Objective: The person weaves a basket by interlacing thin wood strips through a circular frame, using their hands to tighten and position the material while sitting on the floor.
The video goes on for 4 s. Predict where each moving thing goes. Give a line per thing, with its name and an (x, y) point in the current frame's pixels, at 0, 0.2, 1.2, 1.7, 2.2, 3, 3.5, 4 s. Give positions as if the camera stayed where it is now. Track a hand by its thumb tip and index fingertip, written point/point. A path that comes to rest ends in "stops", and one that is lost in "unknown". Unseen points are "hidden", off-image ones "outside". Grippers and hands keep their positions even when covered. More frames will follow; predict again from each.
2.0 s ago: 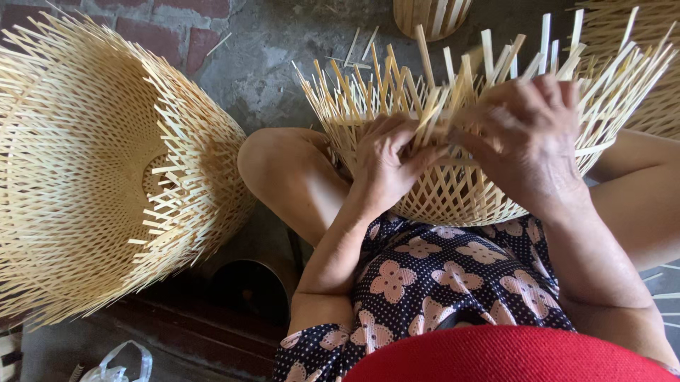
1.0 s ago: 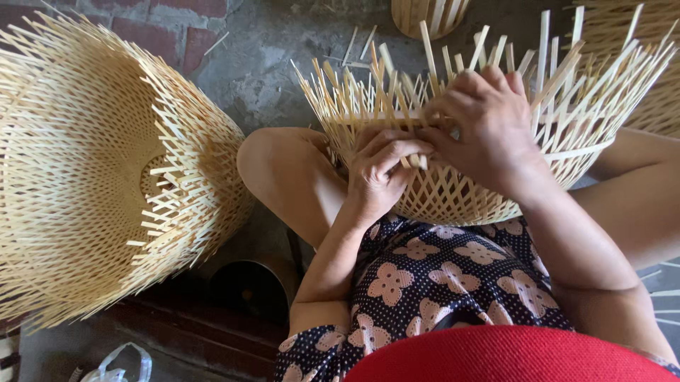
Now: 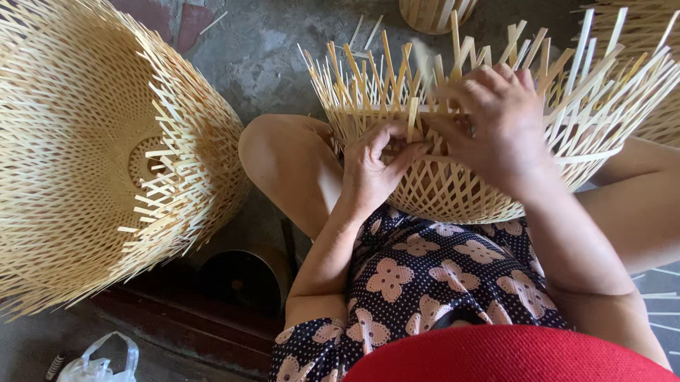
left hand: (419, 146)/(414, 134) (422, 156)/(399, 121) (436, 177)/(418, 137) (469, 225)/(454, 157) (467, 228)/(453, 154) (467, 227)/(454, 153) (470, 186)/(459, 191) (484, 178)/(473, 182)
right hand: (429, 121)/(440, 99) (478, 142)/(498, 115) (566, 143)/(616, 93) (559, 140)/(606, 93) (565, 140)/(609, 94) (553, 141)/(601, 95) (561, 142)/(605, 94) (557, 138)/(607, 88)

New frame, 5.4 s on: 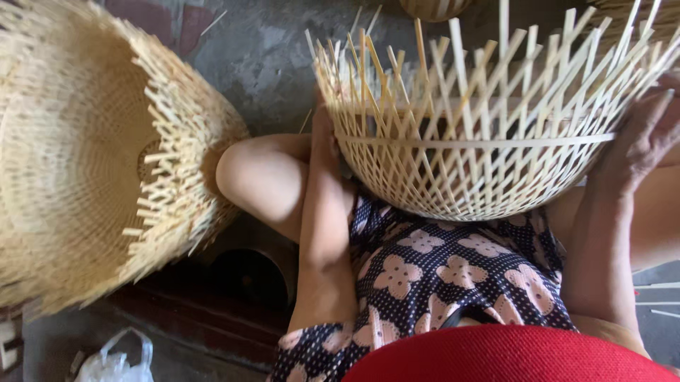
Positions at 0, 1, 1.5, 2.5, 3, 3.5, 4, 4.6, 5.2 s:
shallow unfinished woven bamboo basket: (476, 129) (483, 136) (489, 137) (486, 136) (490, 137) (486, 135) (483, 131) stops
left hand: (333, 77)/(332, 73) (472, 138)/(454, 120) (473, 150)/(461, 139) (467, 148)/(454, 136) (468, 154)/(462, 151) (442, 145)/(429, 125) (443, 157)/(428, 137) (435, 148)/(435, 150) (432, 145)/(436, 149)
right hand: (667, 89)/(647, 80) (533, 130)/(541, 118) (501, 141)/(518, 114) (484, 144)/(490, 130) (460, 140)/(472, 115) (468, 133)/(491, 96) (461, 132)/(480, 116) (436, 136)/(450, 112) (441, 135)/(455, 120)

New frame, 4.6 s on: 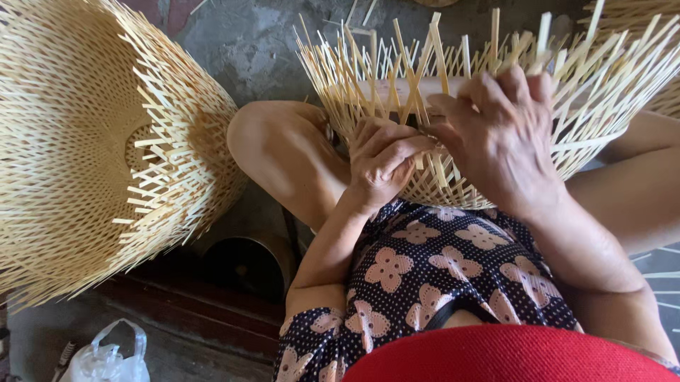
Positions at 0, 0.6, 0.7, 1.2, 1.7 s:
left hand: (428, 141)/(429, 142) (425, 138)/(430, 141) (427, 140)/(427, 142) (428, 150)/(417, 132) (408, 153)/(365, 92)
right hand: (429, 128)/(443, 104) (435, 127)/(448, 112) (436, 122)/(448, 114) (446, 118)/(456, 98) (594, 131)/(671, 81)

